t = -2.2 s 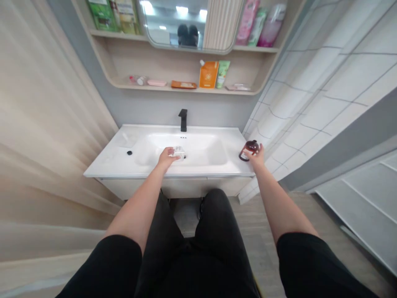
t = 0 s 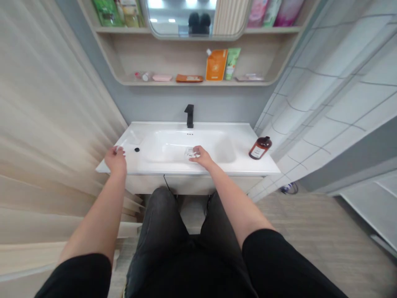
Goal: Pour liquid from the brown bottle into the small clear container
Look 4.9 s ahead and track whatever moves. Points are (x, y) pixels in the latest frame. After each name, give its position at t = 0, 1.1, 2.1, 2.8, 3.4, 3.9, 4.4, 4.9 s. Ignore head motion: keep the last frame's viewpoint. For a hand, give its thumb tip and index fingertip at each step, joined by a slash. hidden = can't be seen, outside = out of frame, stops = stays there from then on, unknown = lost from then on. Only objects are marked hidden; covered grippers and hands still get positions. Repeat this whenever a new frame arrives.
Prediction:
white pump top: (120, 151) (185, 152) (186, 152) stops
left hand: (123, 146)/(123, 148) (186, 150)/(184, 152) (188, 155)/(188, 151) (188, 155)/(188, 150) (187, 155)/(187, 148) (187, 154)/(187, 150) stops

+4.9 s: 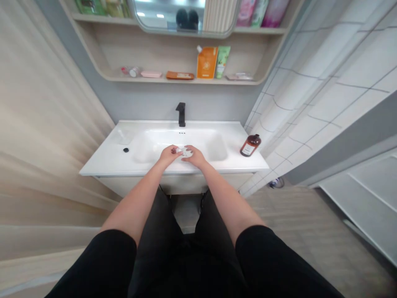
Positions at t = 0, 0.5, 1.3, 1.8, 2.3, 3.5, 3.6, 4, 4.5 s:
small clear container: (187, 152) (186, 153) (186, 154) (187, 153) (187, 154) (116, 139) (90, 146) (101, 146) (113, 145)
white pump top: (180, 149) (180, 149) (179, 151) (180, 150) (179, 150) (109, 133) (79, 140) (91, 142) (105, 144)
left hand: (182, 153)/(178, 151) (182, 152)/(178, 152) (182, 151)/(178, 153) (182, 152)/(180, 152) (183, 153)/(181, 150) (128, 147)/(109, 135) (101, 150)/(79, 143) unknown

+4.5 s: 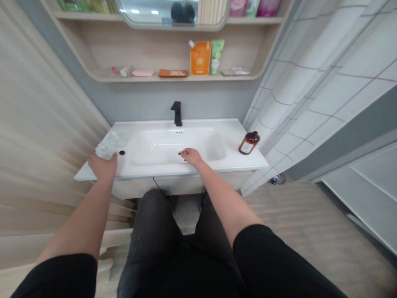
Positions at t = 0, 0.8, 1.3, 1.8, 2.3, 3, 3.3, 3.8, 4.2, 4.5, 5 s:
brown bottle with white label: (249, 143) (249, 143) (249, 143) (249, 143) (248, 143) (204, 145) (190, 145) (184, 151) stops
black bottle cap: (122, 152) (122, 152) (129, 155) (135, 157) (132, 158) (133, 159) (148, 148) (177, 141) (181, 145) stops
left hand: (115, 154)/(94, 152) (130, 160)/(127, 151) (129, 159)/(129, 155) (139, 158)/(135, 159) (138, 158)/(134, 159) (137, 158)/(135, 158) (153, 148)/(152, 145) (178, 142)/(176, 141) (182, 144)/(182, 142) (182, 144)/(183, 142) (179, 142)/(177, 137)
right hand: (182, 155)/(181, 156) (182, 155)/(181, 156) (182, 155)/(181, 156) (220, 152)/(221, 153) (240, 144)/(256, 134) (199, 147)/(206, 140) (184, 150)/(192, 142) (180, 157)/(185, 147) stops

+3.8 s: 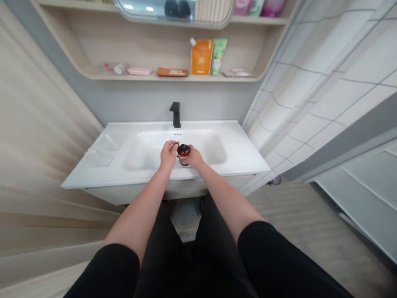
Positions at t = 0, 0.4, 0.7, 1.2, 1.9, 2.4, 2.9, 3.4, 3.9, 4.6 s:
left hand: (178, 145)/(176, 144) (183, 148)/(182, 145) (182, 147)/(183, 145) (179, 145)/(177, 140) (184, 150)/(181, 144) stops

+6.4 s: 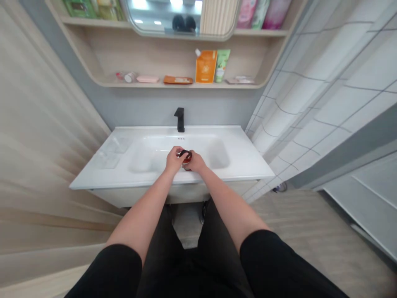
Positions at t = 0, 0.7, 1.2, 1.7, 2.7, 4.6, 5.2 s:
brown bottle with white label: (187, 159) (187, 160) (187, 160) (187, 159) (184, 156) (95, 169) (95, 169)
small clear container: (108, 159) (108, 159) (108, 159) (108, 159) (108, 159) (117, 155) (185, 159)
black bottle cap: (184, 152) (186, 153) (185, 152) (185, 152) (183, 149) hidden (81, 158)
white pump top: (100, 154) (100, 154) (100, 154) (100, 154) (100, 154) hidden (179, 156)
left hand: (186, 154)/(183, 150) (184, 155)/(184, 148) (185, 155)/(184, 147) (186, 155)/(184, 147) (190, 157)/(183, 146) (117, 151)/(111, 150) (180, 156)/(180, 154)

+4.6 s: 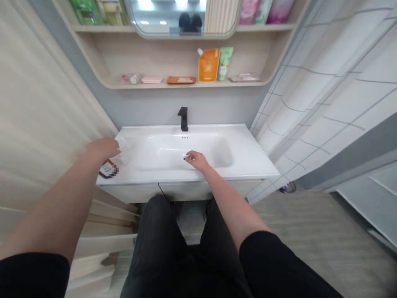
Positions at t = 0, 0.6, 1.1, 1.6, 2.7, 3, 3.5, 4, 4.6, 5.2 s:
small clear container: (123, 154) (188, 158) stops
white pump top: hidden (182, 155) (181, 155) (181, 154) (181, 154) (181, 154) (181, 154) (181, 154) (179, 153) (124, 170)
left hand: (123, 150)/(118, 149) (183, 155)/(183, 153) (185, 156)/(180, 156) (186, 158)/(179, 146) (186, 158)/(182, 147) (185, 158)/(181, 147) (185, 158)/(182, 147) (184, 158)/(182, 148) (184, 155)/(180, 151) (130, 169)/(122, 169)
right hand: (186, 160)/(186, 157) (182, 166)/(185, 152) stops

